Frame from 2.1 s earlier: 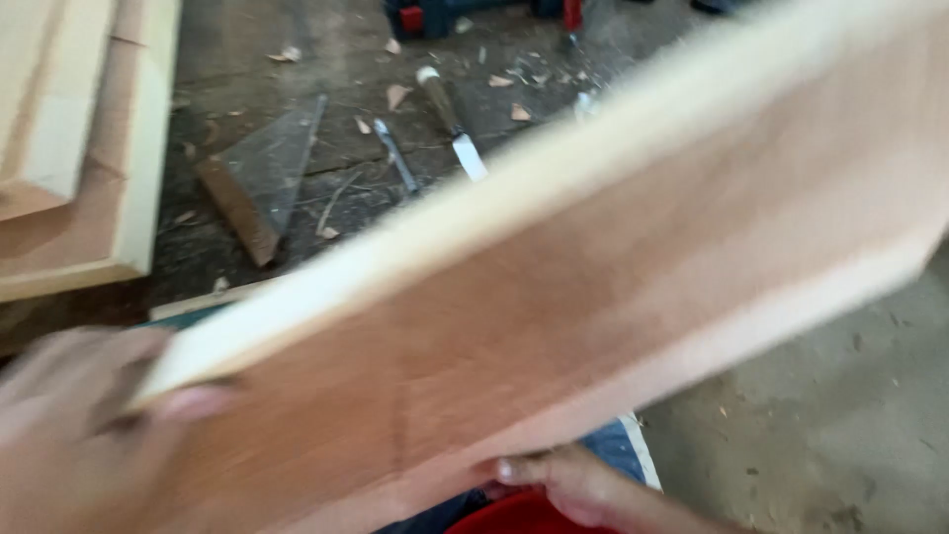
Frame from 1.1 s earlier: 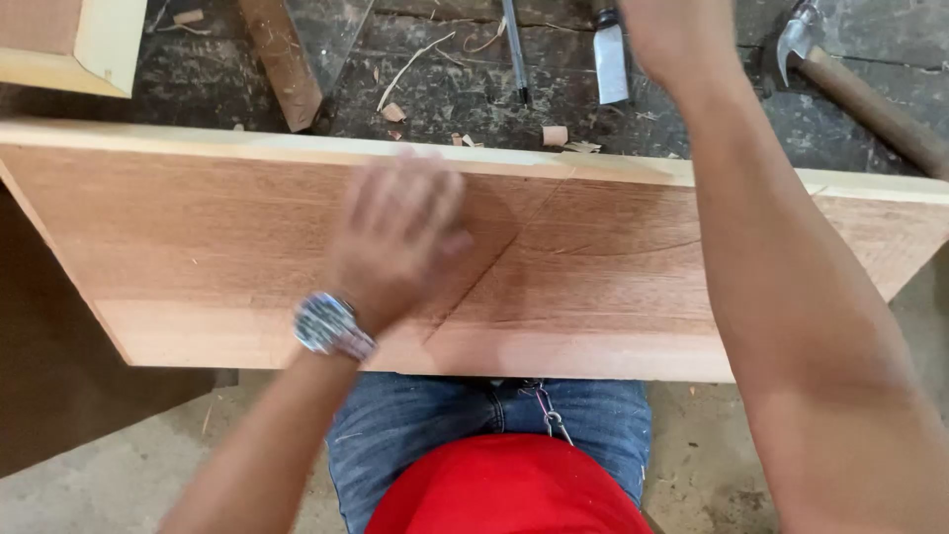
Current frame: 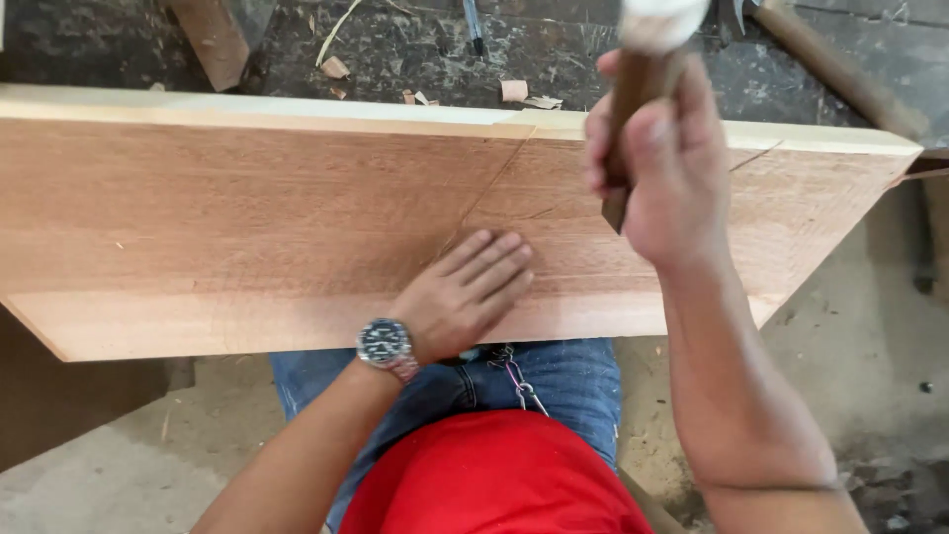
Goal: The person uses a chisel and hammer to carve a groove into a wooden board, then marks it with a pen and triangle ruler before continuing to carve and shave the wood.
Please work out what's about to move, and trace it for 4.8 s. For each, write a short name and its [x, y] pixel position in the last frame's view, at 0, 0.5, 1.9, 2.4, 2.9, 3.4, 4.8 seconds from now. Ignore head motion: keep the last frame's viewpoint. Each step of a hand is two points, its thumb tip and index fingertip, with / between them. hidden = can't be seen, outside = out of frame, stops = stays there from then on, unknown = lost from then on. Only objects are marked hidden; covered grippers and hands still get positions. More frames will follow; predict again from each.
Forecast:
large wooden board with pale edging: [460, 230] [485, 247] [488, 237] [481, 237] [480, 231] [476, 226] [485, 264]
chisel with white-capped wooden handle: [641, 111] [360, 349] [302, 390] [312, 400] [325, 406] [349, 418] [572, 129]
left hand: [504, 280]/[521, 237] [475, 239]/[438, 153] [478, 243]/[416, 158] [481, 255]/[403, 162] [484, 252]/[400, 156] [492, 251]/[391, 154] [429, 216]/[362, 168]
right hand: [625, 122]/[596, 89] [386, 422]/[400, 339] [426, 422]/[432, 330] [441, 433]/[442, 344] [455, 427]/[457, 341] [467, 437]/[462, 348] [614, 132]/[568, 127]

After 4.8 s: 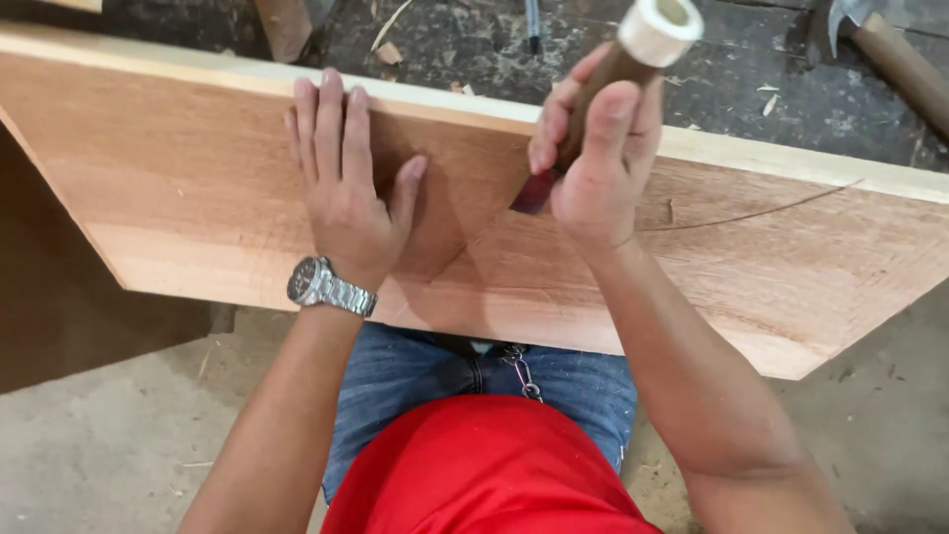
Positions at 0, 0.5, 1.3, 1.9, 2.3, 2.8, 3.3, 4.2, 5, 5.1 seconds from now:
chisel with white-capped wooden handle: [601, 107] [623, 105] [592, 115] [575, 129] [554, 159] [525, 181] [503, 204] [619, 135] [475, 225] [477, 246]
left hand: [426, 159]/[363, 93] [453, 275]/[408, 223] [386, 236]/[331, 198] [374, 239]/[317, 205] [380, 242]/[325, 209] [381, 247]/[326, 212] [385, 248]/[331, 213] [489, 342]/[464, 286] [338, 285]/[279, 256] [344, 287]/[283, 257]
right hand: [626, 92]/[582, 84] [709, 41]/[624, 68] [600, 61]/[600, 59] [565, 87]/[573, 88] [552, 118]/[563, 115] [514, 153]/[528, 147] [486, 180]/[500, 170] [664, 89]/[623, 105] [452, 199]/[467, 210] [485, 193]/[489, 211]

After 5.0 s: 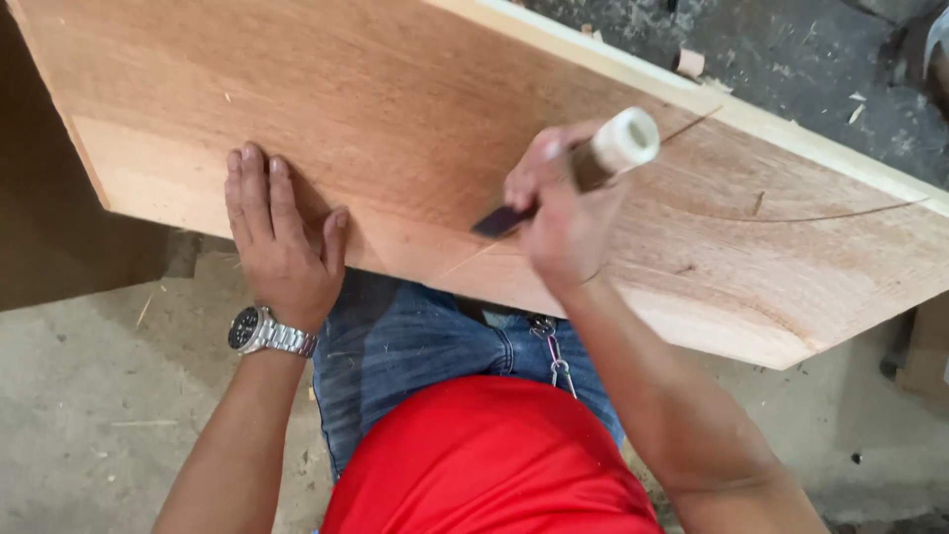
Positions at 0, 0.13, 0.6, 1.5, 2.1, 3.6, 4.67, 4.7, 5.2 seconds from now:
large wooden board with pale edging: [512, 171] [515, 171] [550, 179] [591, 141] [581, 144] [608, 150] [597, 207] stops
chisel with white-capped wooden handle: [560, 178] [554, 201] [929, 244] [666, 141] [610, 159] [707, 167] [585, 305] [590, 309] [569, 288]
left hand: [339, 209]/[275, 161] [349, 214]/[284, 164] [577, 343]/[597, 319] [544, 189]/[506, 48] [527, 204]/[511, 70] [484, 202]/[484, 191] [561, 299]/[592, 252] [557, 279]/[585, 241] [609, 343]/[589, 272]
right hand: [546, 142]/[550, 158] [587, 145]/[573, 165] outside/[936, 235] [663, 101]/[642, 119] [590, 126]/[592, 134] [716, 127]/[707, 137] [531, 362]/[546, 294] [534, 358]/[553, 301] [530, 312]/[534, 302]

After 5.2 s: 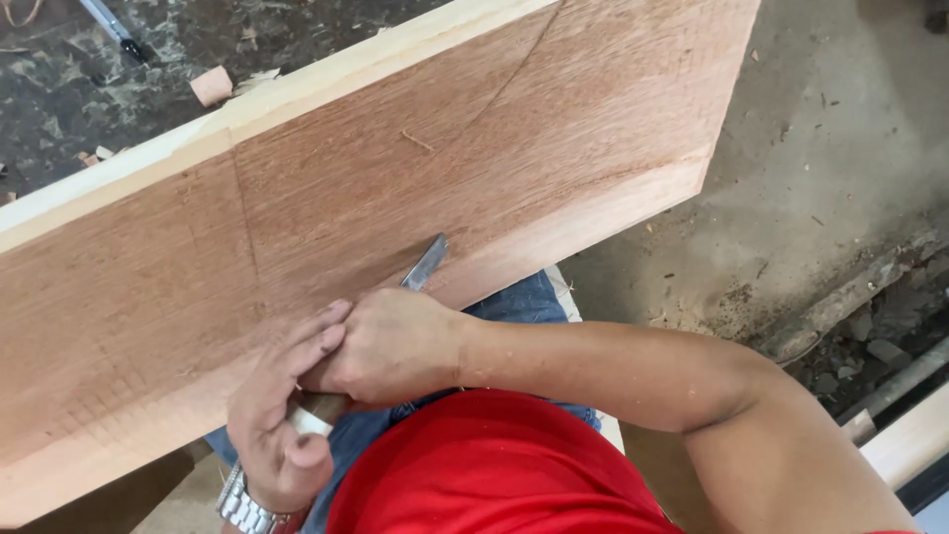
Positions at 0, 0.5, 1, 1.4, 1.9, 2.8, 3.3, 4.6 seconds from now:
chisel with white-capped wooden handle: [363, 338] [360, 341] [385, 329] [391, 329] [444, 312] [516, 304] [522, 298] [763, 169]
left hand: [309, 436]/[329, 332] [314, 424]/[329, 332] [344, 411]/[348, 325] [354, 427]/[352, 329] [399, 404]/[397, 316] [512, 370]/[498, 300] [535, 359]/[521, 295] [388, 226]/[301, 110]
right hand: [329, 398]/[328, 385] [330, 388]/[345, 375] [356, 389]/[353, 377] [362, 393]/[362, 379] [396, 377]/[390, 361] [478, 363]/[484, 343] [493, 356]/[499, 337] [862, 140]/[802, 117]

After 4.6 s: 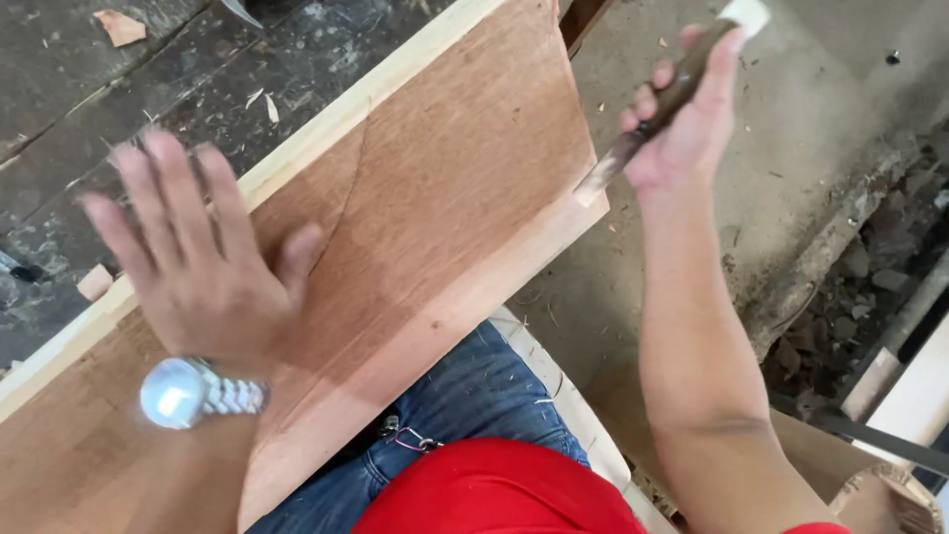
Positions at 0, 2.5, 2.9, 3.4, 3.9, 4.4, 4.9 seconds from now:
large wooden board with pale edging: [267, 319] [191, 281] [221, 321] [242, 308] [201, 251] [207, 242] [180, 276]
chisel with white-capped wooden handle: [670, 101] hidden outside [686, 33] [586, 40] [625, 73] outside
left hand: [322, 228]/[230, 152] [238, 414]/[127, 426] [60, 360]/outside [66, 439]/outside [57, 401]/outside [101, 346]/outside outside
right hand: [741, 43]/[689, 44] outside outside outside outside [612, 13]/[622, 27] [191, 15]/outside

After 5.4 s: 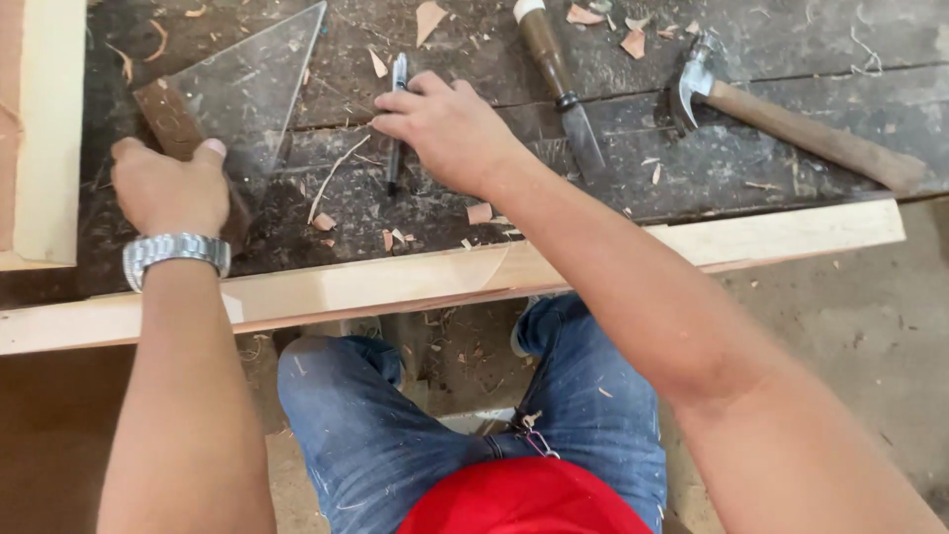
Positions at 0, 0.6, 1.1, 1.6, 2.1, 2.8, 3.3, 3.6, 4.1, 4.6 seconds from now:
clear ballpoint pen: [396, 123] [813, 57] [743, 217] [722, 250] [735, 257] [749, 249] [784, 256] [746, 283] [753, 275] [754, 279]
clear triangle ruler with wooden base: [230, 119] outside [486, 311] [502, 288] [489, 272] [492, 258] [489, 261] [502, 262] [467, 246] [492, 320]
left hand: [216, 147]/[151, 152] [231, 142]/[199, 108] [474, 329]/[488, 294] [462, 320]/[484, 272] [460, 315]/[473, 275] [464, 310]/[479, 267] [474, 312]/[486, 261] [476, 306]/[490, 262] [357, 311]/[380, 264] [475, 270]/[455, 239]
right hand: [422, 139]/[385, 121] [778, 102]/[772, 100] [716, 218]/[698, 206] [701, 249]/[689, 242] [707, 258]/[695, 240] [695, 258]/[673, 247] [717, 250]/[664, 262] [679, 249]/[627, 250] [693, 238]/[643, 232] [686, 245]/[642, 241]

